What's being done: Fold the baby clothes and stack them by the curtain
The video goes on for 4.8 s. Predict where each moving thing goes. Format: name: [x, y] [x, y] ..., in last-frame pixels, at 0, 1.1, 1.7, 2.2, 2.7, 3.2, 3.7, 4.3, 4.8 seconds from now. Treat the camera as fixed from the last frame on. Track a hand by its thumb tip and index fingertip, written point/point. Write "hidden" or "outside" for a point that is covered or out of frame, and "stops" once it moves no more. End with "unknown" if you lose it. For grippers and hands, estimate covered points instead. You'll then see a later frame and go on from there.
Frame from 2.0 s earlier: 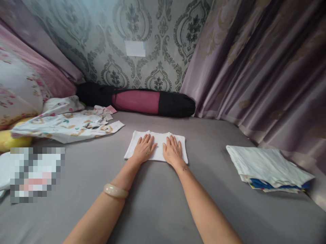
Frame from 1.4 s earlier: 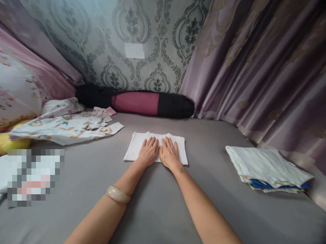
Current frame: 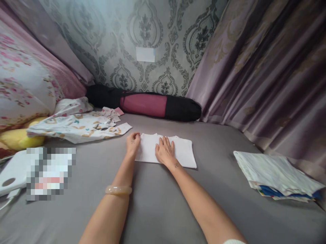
left hand: [138, 136]/[141, 134] [133, 135]/[134, 133] [133, 135]/[133, 133] [132, 135]/[133, 133] [132, 135]/[133, 133] [147, 135]/[149, 133] [149, 139]/[153, 136] [158, 144]/[159, 141] [159, 144]/[160, 140]
right hand: [157, 145]/[160, 138] [149, 141]/[152, 135] [143, 142]/[146, 135] [140, 143]/[143, 136] [135, 149]/[139, 141] [150, 146]/[152, 138] [151, 148]/[154, 140] [161, 144]/[162, 138] [166, 145]/[168, 138]

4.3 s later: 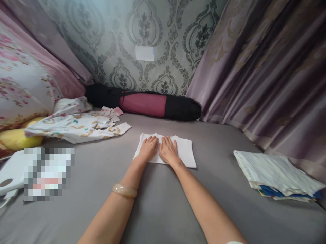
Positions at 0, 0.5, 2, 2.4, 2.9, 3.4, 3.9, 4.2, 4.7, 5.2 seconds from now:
folded white baby garment: [165, 150] [165, 150] [165, 150] [165, 150] [165, 150] [165, 150] [165, 150] [165, 150] [167, 148] [171, 136]
left hand: [157, 144]/[159, 140] [159, 144]/[160, 140] [159, 145]/[159, 141] [159, 144]/[157, 141] [157, 141]/[154, 141] [150, 137]/[152, 135] [149, 137]/[151, 136] [148, 137]/[153, 136] [148, 132]/[151, 133] [150, 120]/[152, 120]
right hand: [161, 144]/[162, 137] [166, 145]/[168, 138] [175, 146]/[177, 140] [182, 148]/[184, 142] [184, 144]/[183, 143] [185, 141]/[183, 140] [185, 141]/[184, 140] [187, 141]/[184, 140] [191, 138]/[187, 135] [199, 129]/[195, 127]

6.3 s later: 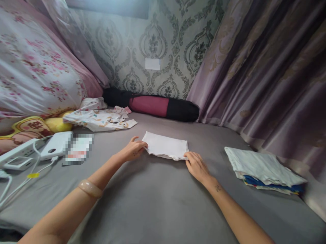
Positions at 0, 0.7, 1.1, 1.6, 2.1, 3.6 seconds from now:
left hand: [142, 148]/[147, 149] [155, 146]/[153, 148] [165, 143]/[166, 139] [166, 144]/[167, 140] [164, 142]/[164, 138] [157, 139]/[155, 135]
right hand: [189, 160]/[184, 158] [181, 153]/[176, 152] [168, 146]/[167, 138] [167, 147]/[166, 140] [170, 145]/[170, 139] [177, 145]/[179, 140]

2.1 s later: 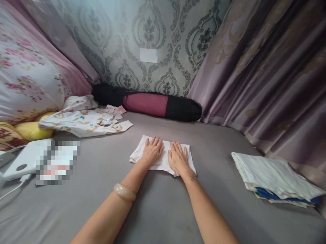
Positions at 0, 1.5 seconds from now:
left hand: [163, 148]/[163, 142] [155, 145]/[153, 140]
right hand: [170, 152]/[170, 144] [178, 151]/[180, 144]

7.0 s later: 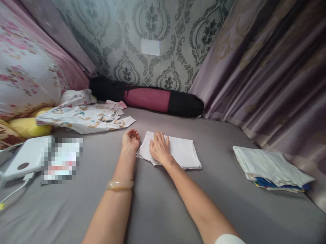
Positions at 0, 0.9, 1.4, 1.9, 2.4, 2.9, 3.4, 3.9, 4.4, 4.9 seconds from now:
right hand: [151, 141]/[153, 134] [166, 145]/[167, 138] [165, 146]/[166, 138] [173, 147]/[174, 140] [174, 148]/[174, 141] [183, 147]/[186, 141] [183, 147]/[186, 142] [195, 149]/[192, 147] [194, 150]/[196, 155] [191, 151]/[193, 152]

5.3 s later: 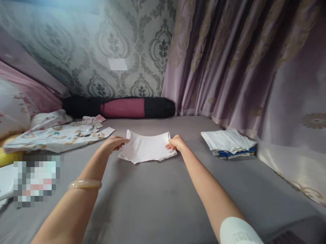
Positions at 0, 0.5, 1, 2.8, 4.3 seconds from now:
folded white baby garment: [148, 147] [162, 140] [190, 134] [224, 140] [224, 139]
left hand: [131, 142]/[125, 142] [146, 137]/[142, 138] [177, 134]/[172, 135] [216, 139]/[211, 140] unknown
right hand: [166, 142]/[167, 143] [182, 128]/[182, 130] [207, 121]/[205, 123] [244, 127]/[243, 131] [224, 131]/[225, 130]

